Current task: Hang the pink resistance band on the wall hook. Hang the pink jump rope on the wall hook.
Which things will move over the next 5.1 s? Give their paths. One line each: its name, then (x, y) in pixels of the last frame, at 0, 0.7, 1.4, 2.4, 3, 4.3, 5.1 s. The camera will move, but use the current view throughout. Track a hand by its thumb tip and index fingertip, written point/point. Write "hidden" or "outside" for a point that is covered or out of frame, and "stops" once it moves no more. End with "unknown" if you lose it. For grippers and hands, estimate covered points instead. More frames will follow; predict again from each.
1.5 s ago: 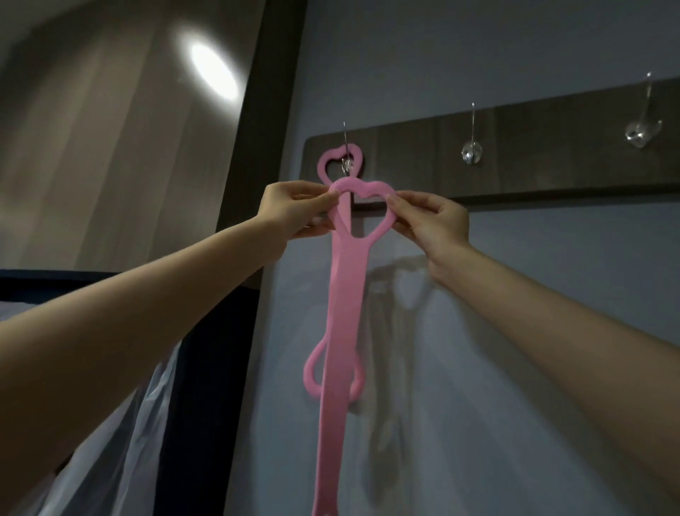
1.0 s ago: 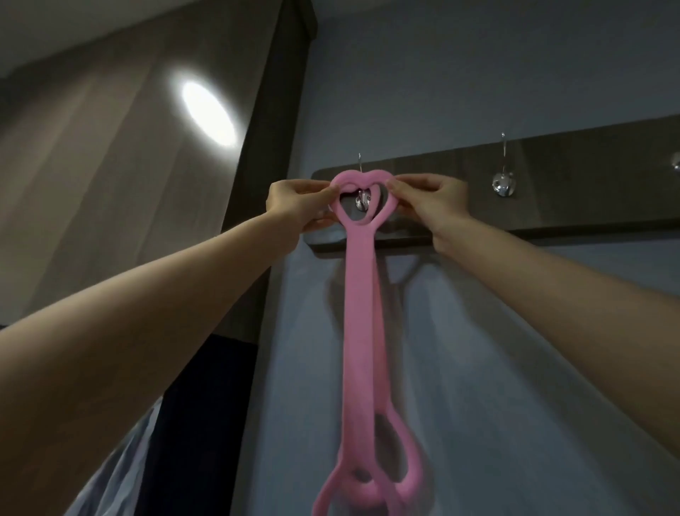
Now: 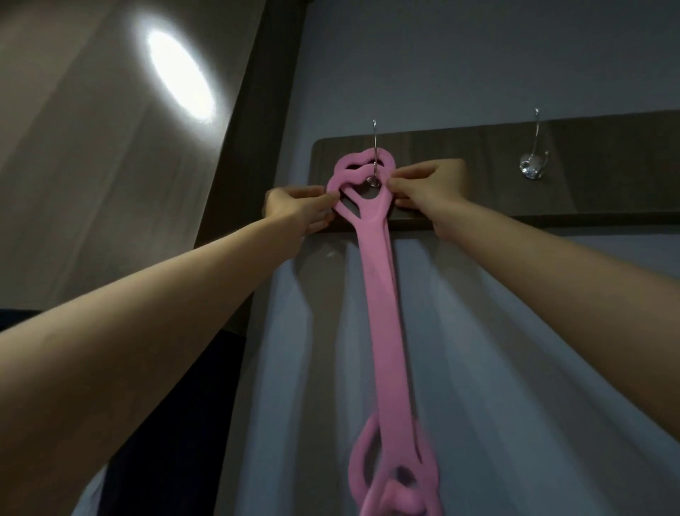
pink resistance band with heart handles: (387, 335) (430, 368) stops
left hand: (339, 195)/(325, 193) (397, 270)/(383, 223) unknown
right hand: (382, 180)/(389, 176) (455, 266)/(444, 240) unknown

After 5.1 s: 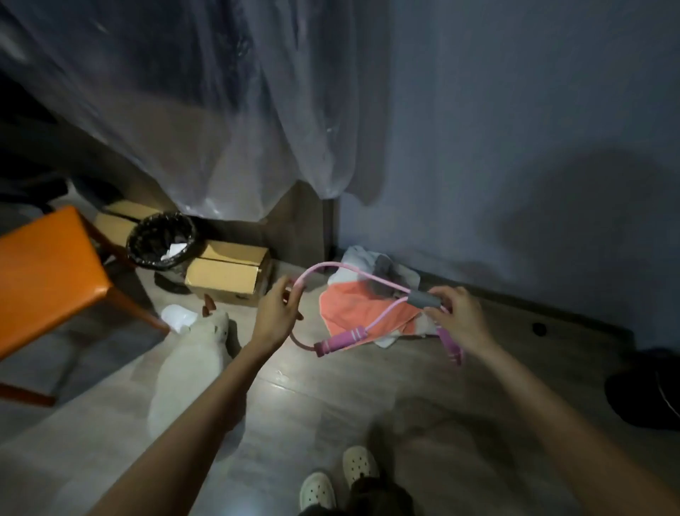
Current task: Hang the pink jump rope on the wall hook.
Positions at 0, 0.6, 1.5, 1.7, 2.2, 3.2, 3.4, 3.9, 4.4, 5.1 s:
pink jump rope: (377, 314) (436, 250) (601, 52) (664, 23) outside hidden hidden hidden hidden hidden
left hand: (305, 282)/(305, 288) (536, 150)/(551, 123) outside outside outside unknown
right hand: (428, 313)/(429, 297) (521, 187)/(528, 184) outside outside outside unknown

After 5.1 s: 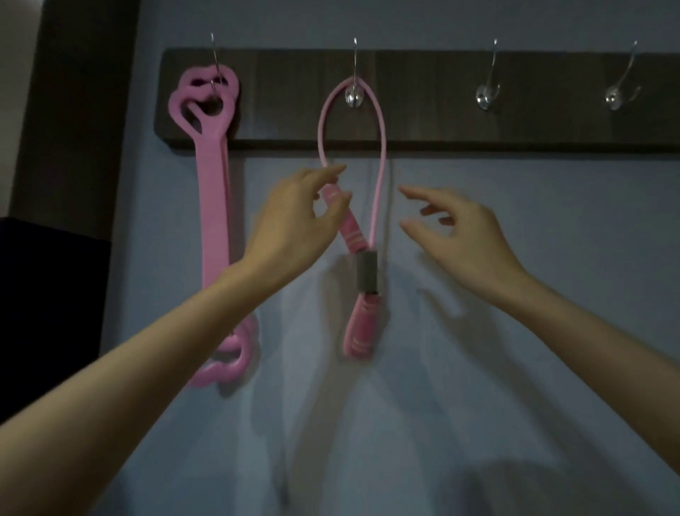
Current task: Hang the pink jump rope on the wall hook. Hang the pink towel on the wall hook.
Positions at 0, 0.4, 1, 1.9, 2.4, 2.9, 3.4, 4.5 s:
left hand: (345, 189)/(343, 159) (376, 399)/(367, 339) outside unknown
right hand: (403, 220)/(400, 184) (467, 473)/(443, 408) outside unknown

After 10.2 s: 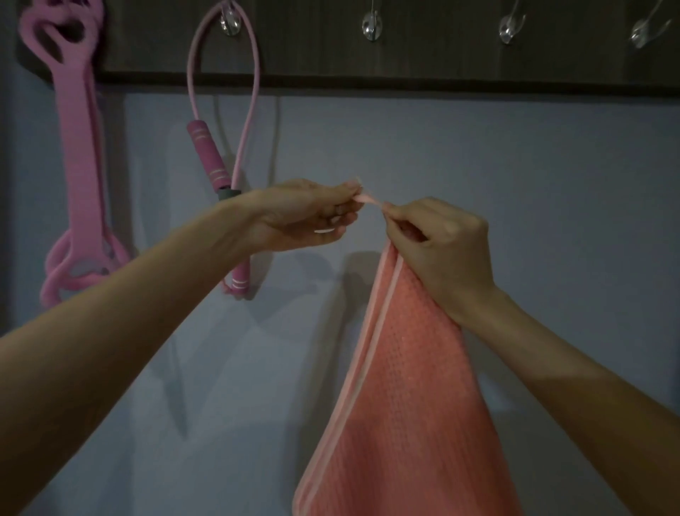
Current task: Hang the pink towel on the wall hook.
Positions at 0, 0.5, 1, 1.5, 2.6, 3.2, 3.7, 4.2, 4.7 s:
pink towel: (409, 399) (341, 370) (339, 286) (409, 217) (376, 230) (362, 268) (343, 247) (373, 335) (373, 335)
left hand: (362, 187)/(364, 204) (354, 171)/(356, 187) (347, 102)/(358, 96) (370, 9)/(367, 7) (369, 44)/(361, 29) (360, 236)/(349, 190) (338, 324)/(320, 267) outside/(306, 511) outside
right hand: (394, 205)/(397, 219) (350, 186)/(348, 190) (351, 101)/(353, 104) (379, 13)/(375, 16) (369, 59)/(374, 52) (383, 225)/(385, 188) (395, 323)/(393, 274) outside outside

